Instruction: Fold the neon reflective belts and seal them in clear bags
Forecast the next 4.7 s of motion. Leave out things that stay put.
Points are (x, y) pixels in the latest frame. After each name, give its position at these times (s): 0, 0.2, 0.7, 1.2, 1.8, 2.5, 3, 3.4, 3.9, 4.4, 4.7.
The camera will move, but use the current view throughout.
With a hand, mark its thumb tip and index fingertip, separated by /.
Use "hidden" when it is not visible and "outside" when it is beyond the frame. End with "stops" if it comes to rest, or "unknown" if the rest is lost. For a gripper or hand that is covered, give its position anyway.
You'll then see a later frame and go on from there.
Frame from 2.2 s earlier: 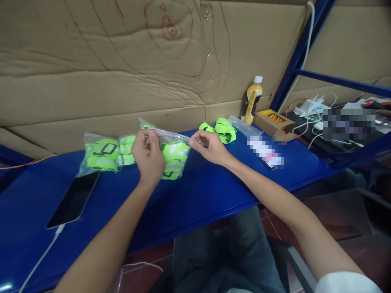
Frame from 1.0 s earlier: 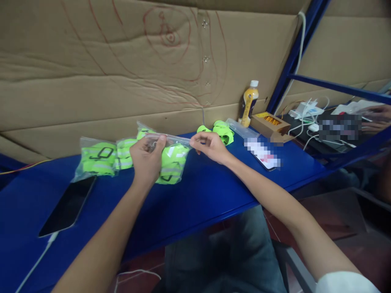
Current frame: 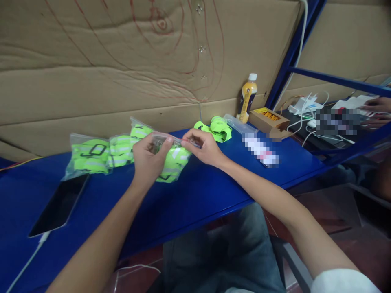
clear zip bag with folded neon belt: (172, 160) (173, 160) (173, 161) (172, 162) (174, 162) (177, 162) (178, 161) (177, 161) (176, 162) (174, 158) (178, 155)
left hand: (174, 138)/(173, 140) (175, 138)/(174, 139) (174, 138)/(175, 141) (168, 135)/(168, 136) (168, 135)/(167, 139) (176, 140)/(178, 142) (176, 141)/(178, 143) (174, 139)/(174, 142) (177, 140)/(174, 142) (167, 135)/(167, 138) (179, 147)/(174, 137)
right hand: (177, 143)/(184, 145) (178, 143)/(185, 145) (181, 144)/(182, 147) (180, 142)/(182, 145) (176, 143)/(180, 146) (177, 142)/(183, 145) (180, 141)/(183, 147) (179, 140)/(185, 148) (179, 139)/(186, 145) (181, 135)/(191, 142) (186, 132)/(197, 139)

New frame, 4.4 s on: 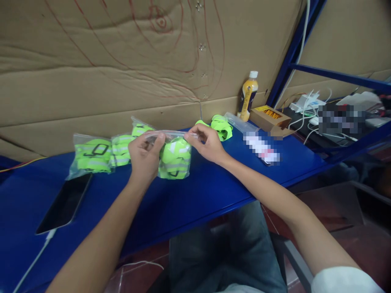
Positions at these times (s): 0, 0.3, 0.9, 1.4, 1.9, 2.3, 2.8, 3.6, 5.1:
clear zip bag with folded neon belt: (175, 156) (178, 154) (179, 145) (175, 134) (172, 130) stops
neon reflective belt with black buckle: (219, 127) (219, 127) (219, 127) (213, 125) (203, 116) (178, 131) (171, 134) (178, 130) (174, 145)
left hand: (167, 134)/(167, 137) (179, 145)/(174, 135) (183, 143)/(169, 130) (186, 149)/(188, 141) (194, 145)/(189, 130) (185, 135)/(185, 127) (187, 139)/(179, 123) (182, 145)/(181, 134) (177, 132)/(170, 130)
right hand: (181, 134)/(192, 140) (186, 131)/(197, 138) (202, 117)/(202, 124) (209, 140)/(212, 131) (214, 119)/(212, 115) (199, 127)/(202, 127) (183, 143)/(182, 128) (190, 135)/(197, 108) (188, 133)/(191, 130)

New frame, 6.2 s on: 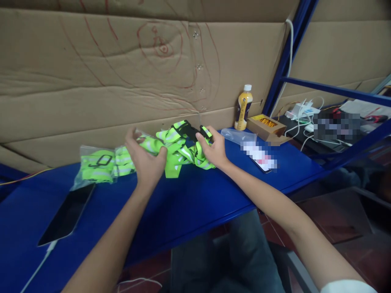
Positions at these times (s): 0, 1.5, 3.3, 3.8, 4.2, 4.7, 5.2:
neon reflective belt with black buckle: (179, 148) (187, 162) (168, 113) (171, 141) (169, 170) (179, 169) (180, 171)
right hand: (195, 133)/(200, 138) (186, 145)/(192, 149) (331, 79)/(327, 82) (313, 79)/(314, 86) (251, 83)/(248, 84) (201, 131)/(197, 130) (197, 138)/(192, 138)

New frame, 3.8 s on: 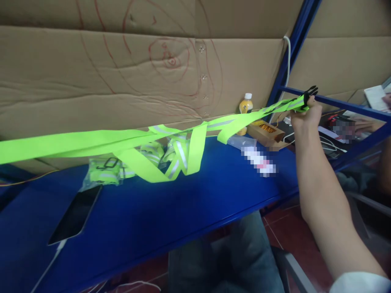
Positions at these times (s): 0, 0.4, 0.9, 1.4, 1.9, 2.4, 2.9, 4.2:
neon reflective belt with black buckle: (174, 145) (173, 173) (183, 173) (184, 175) (185, 178) (189, 174) (188, 174) (184, 169)
right hand: (308, 91)/(309, 97) (251, 95)/(248, 94) (204, 138)/(201, 137) (201, 145)/(196, 144) (197, 148)/(183, 139) (198, 163)/(197, 153) (201, 150)/(193, 147) (201, 155)/(188, 141)

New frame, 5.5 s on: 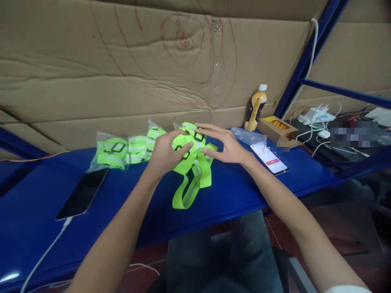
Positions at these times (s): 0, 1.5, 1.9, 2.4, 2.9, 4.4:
neon reflective belt with black buckle: (192, 155) (202, 144) (196, 145) (206, 142) (201, 137) (186, 140)
left hand: (197, 143)/(191, 139) (188, 125)/(198, 129) (199, 142)/(195, 140) (202, 152)/(199, 140) (182, 124)/(207, 132) (183, 127)/(194, 128)
right hand: (202, 150)/(193, 129) (206, 146)/(201, 140) (202, 153)/(194, 130) (210, 152)/(209, 138) (208, 140)/(206, 131) (203, 142)/(193, 134)

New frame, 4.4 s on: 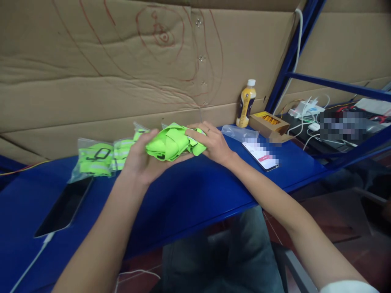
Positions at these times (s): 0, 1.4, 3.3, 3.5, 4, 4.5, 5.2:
neon reflective belt with black buckle: (173, 142) (182, 145) (209, 122) (233, 103) (207, 132) stops
empty clear zip bag: (239, 133) (239, 133) hidden (200, 138) (178, 145) (185, 152) (185, 153)
left hand: (166, 129)/(180, 129) (174, 139)/(181, 144) (219, 137)/(218, 123) (198, 154)/(195, 130) (193, 162)/(173, 128) (189, 164)/(181, 132) (192, 167)/(184, 134)
right hand: (192, 142)/(181, 135) (180, 136)/(178, 133) (213, 107)/(216, 103) (237, 90)/(236, 87) (205, 121)/(206, 114) (206, 121)/(206, 114) (201, 128)/(202, 121)

